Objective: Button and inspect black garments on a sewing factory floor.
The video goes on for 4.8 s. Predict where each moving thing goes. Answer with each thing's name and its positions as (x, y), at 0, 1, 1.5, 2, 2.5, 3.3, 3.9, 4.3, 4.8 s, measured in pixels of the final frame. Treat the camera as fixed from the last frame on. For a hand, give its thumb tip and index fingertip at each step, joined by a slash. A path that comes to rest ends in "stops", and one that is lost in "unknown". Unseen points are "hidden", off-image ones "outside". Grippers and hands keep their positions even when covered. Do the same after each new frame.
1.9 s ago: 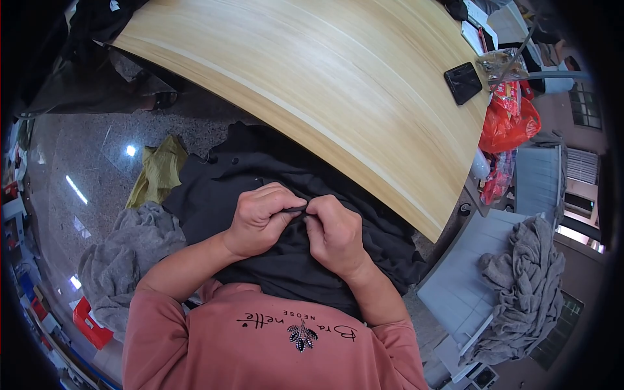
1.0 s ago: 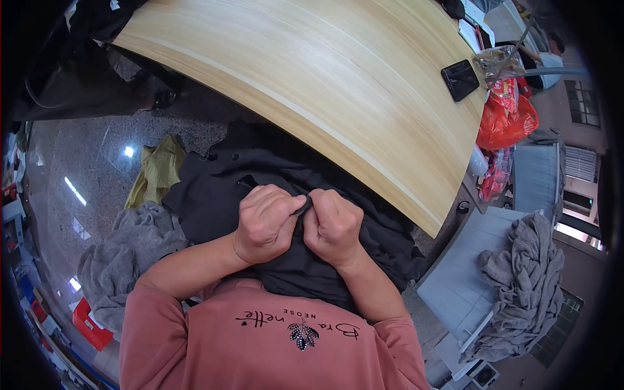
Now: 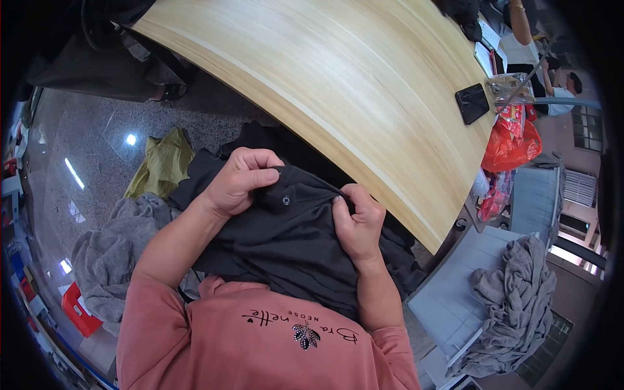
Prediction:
black buttoned garment: (285, 232) (281, 242) (283, 246) (287, 247) (291, 247) (322, 281) (395, 339) (355, 333) hidden
left hand: (279, 175)/(283, 176) (300, 178)/(299, 180) (302, 196)/(304, 197) (298, 203)/(299, 197) (299, 206)/(301, 202) (320, 228)/(325, 220) outside (385, 333)/(389, 330) (239, 155)/(242, 138)
right hand: (341, 197)/(342, 195) (300, 216)/(294, 206) (313, 210)/(304, 202) (316, 206)/(306, 199) (319, 210)/(310, 197) (345, 227)/(352, 217) (391, 310)/(408, 305) (332, 334)/(336, 333) (374, 300)/(378, 292)

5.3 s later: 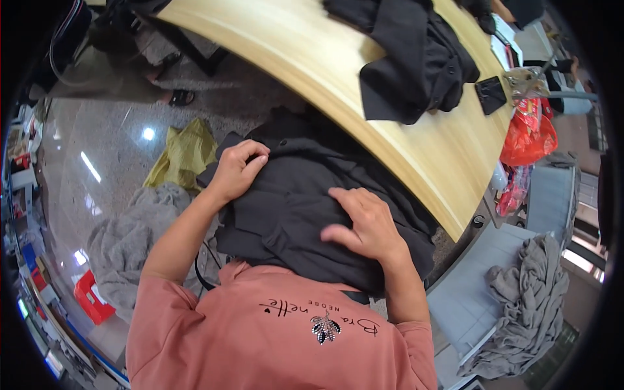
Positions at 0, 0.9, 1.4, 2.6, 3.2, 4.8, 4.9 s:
black buttoned garment: (302, 210) (360, 251) (320, 208) (318, 227) (316, 230) stops
left hand: (262, 160)/(263, 157) (387, 222)/(401, 220) (285, 130)/(285, 111) (353, 198)/(358, 194) (366, 205)/(364, 202) (355, 201)/(359, 198) (353, 200)/(355, 197)
right hand: (329, 223)/(337, 196) (415, 307)/(426, 291) (412, 220)/(420, 202) (373, 209)/(374, 201) (380, 221)/(382, 219) (367, 207)/(367, 199) (361, 206)/(364, 199)

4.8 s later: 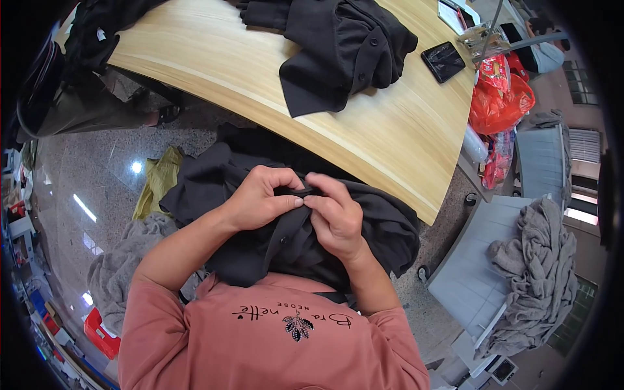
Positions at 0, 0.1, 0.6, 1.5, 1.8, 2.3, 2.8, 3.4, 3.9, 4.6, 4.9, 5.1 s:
black buttoned garment: (294, 239) (294, 239) (294, 238) (294, 229) (278, 223) (270, 233) stops
left hand: (299, 202)/(303, 198) (299, 201)/(301, 198) (292, 194)/(294, 190) (275, 191)/(268, 185) (254, 181)/(250, 180) (255, 190)/(254, 188) (259, 191)/(261, 188) (267, 193)/(271, 190) (267, 190)/(269, 191) stops
right hand: (315, 205)/(309, 198) (310, 206)/(308, 198) (306, 199)/(306, 192) (322, 188)/(320, 181) (307, 193)/(300, 184) (279, 202)/(268, 194) (280, 198)/(269, 191) (281, 200)/(272, 192) (278, 202)/(272, 194) (283, 191)/(274, 182) (283, 192)/(276, 180) (283, 188)/(279, 182)

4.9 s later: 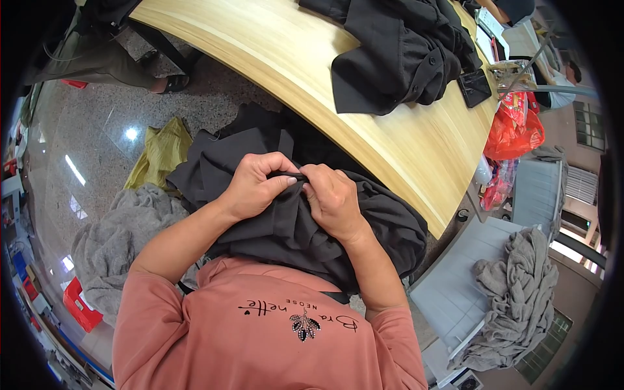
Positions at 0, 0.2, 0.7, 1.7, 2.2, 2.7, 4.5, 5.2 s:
black buttoned garment: (291, 229) (290, 230) (291, 231) (280, 214) (279, 214) (271, 227) (274, 229) (293, 234)
left hand: (292, 180)/(297, 178) (292, 179)/(296, 178) (294, 180)/(299, 179) (253, 166)/(252, 159) (241, 152)/(249, 146) (259, 154)/(258, 154) (271, 180)/(272, 178) (262, 171)/(260, 173)
right hand: (307, 186)/(305, 173) (308, 181)/(307, 176) (304, 184)/(307, 182) (320, 173)/(318, 169) (315, 175)/(313, 171) (287, 211)/(270, 195) (286, 181)/(279, 177) (271, 186)/(271, 180)

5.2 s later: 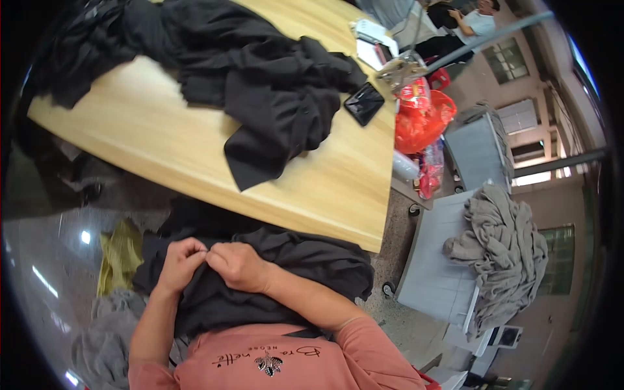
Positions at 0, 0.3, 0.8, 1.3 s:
right hand: (216, 264)/(213, 260) (212, 257)/(213, 251) stops

